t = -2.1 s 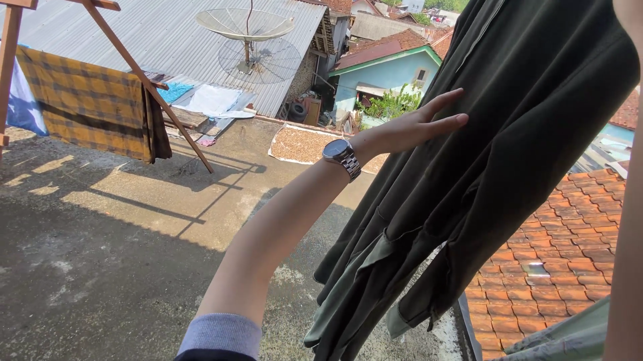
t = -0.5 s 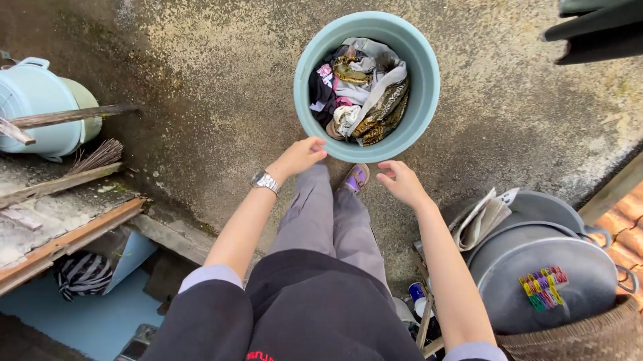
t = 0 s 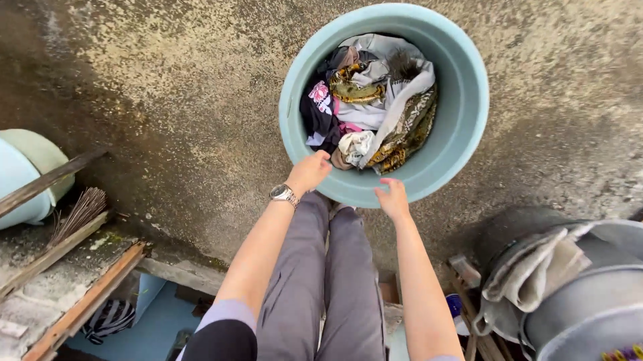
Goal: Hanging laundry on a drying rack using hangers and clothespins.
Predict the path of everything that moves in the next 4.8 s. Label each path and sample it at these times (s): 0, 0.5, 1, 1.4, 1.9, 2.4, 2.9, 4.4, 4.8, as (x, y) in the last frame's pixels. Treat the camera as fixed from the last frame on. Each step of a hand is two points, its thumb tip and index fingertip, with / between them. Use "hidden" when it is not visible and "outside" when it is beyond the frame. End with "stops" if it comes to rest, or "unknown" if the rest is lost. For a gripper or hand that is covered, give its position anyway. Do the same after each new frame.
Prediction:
grey ribbed cloth: (398, 102) (395, 109) (415, 158) (361, 252) (355, 274) outside hidden hidden hidden
yellow and olive patterned cloth: (404, 130) (404, 130) (404, 130) (377, 136) (444, 185) (355, 228) outside hidden hidden
left hand: (329, 166)/(327, 157) (335, 165)/(333, 157) (361, 153)/(359, 144) (362, 154)/(369, 142) (373, 261)/(409, 242) outside unknown
right hand: (374, 189)/(381, 180) (369, 151)/(383, 140) (437, 175)/(443, 149) (376, 249)/(352, 227) (532, 263)/(488, 207) (394, 285)/(383, 162) unknown

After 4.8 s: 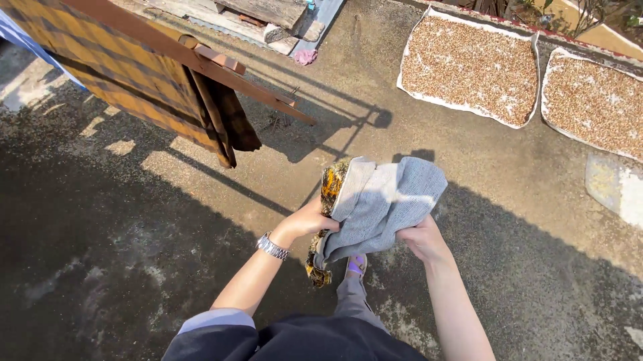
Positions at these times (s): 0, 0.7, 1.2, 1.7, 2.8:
grey ribbed cloth: (382, 204) (374, 17) outside outside outside
yellow and olive patterned cloth: (328, 206) (331, 56) outside outside outside
left hand: (336, 227)/(347, 191) (349, 52)/(344, 31) outside outside outside
right hand: (396, 235)/(392, 197) (391, 31)/(381, 6) outside outside outside

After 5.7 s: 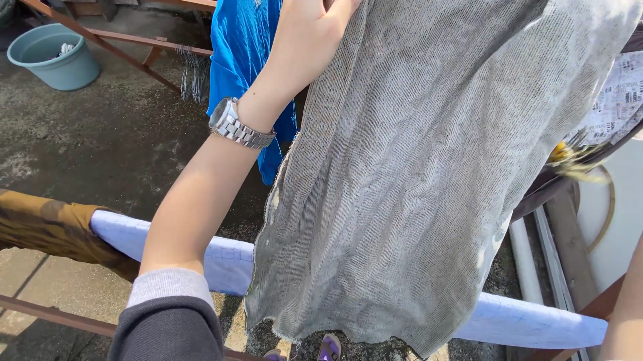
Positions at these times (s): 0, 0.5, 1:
grey ribbed cloth: (412, 170) (420, 174) (408, 156)
left hand: outside/(346, 13) (335, 1)/(340, 4) outside

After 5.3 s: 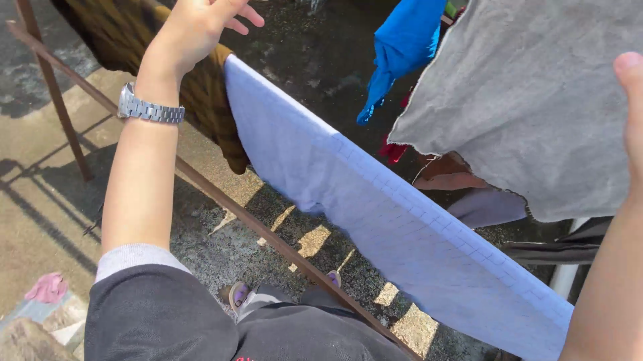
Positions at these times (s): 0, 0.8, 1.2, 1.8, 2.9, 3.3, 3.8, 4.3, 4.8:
right hand: (618, 72)/(608, 69) (25, 214)/outside outside outside outside outside outside outside outside

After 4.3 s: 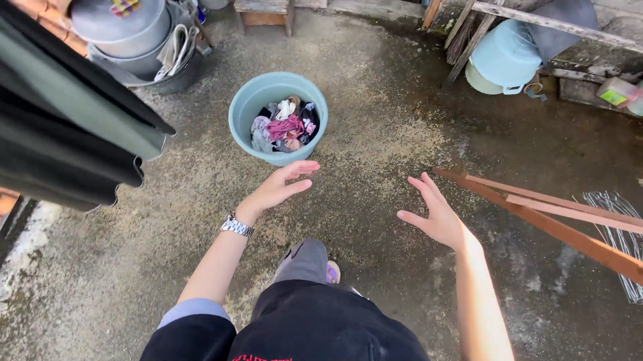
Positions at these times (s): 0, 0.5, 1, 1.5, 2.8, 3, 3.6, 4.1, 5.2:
wire hanger: hidden hidden hidden hidden hidden (574, 231) (594, 197) (578, 150) (435, 44)
left hand: (310, 183)/(317, 164) (396, 50)/(404, 31) (519, 2)/outside (625, 26)/(642, 28) outside outside outside outside (433, 53)/(433, 56)
right hand: (400, 214)/(410, 176) (452, 98)/(470, 70) (553, 67)/(572, 59) outside (573, 238)/(561, 249) (580, 238)/(577, 239) (597, 196)/(589, 197) (575, 149)/(573, 153) (437, 25)/(430, 35)

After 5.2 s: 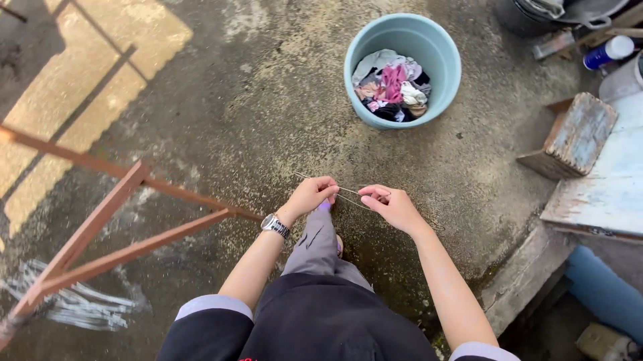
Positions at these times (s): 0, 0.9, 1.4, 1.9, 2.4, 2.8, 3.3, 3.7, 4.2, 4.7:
black polo shirt with lavender collar: (387, 110) (387, 110) (388, 116) (384, 118) (407, 61) outside outside outside outside outside
wire hanger: (347, 195) (429, 113) (427, 102) (422, 103) (432, 89) (486, 4) outside outside outside outside
left hand: (337, 189)/(337, 192) (370, 131)/(367, 127) (378, 135)/(379, 118) (370, 136)/(366, 137) (394, 88)/(388, 76) (442, 10)/outside outside outside outside outside
right hand: (364, 202)/(360, 195) (435, 118)/(434, 119) (431, 108)/(432, 108) (426, 107)/(426, 107) (432, 93)/(431, 95) (474, 20)/(478, 21) outside outside outside outside

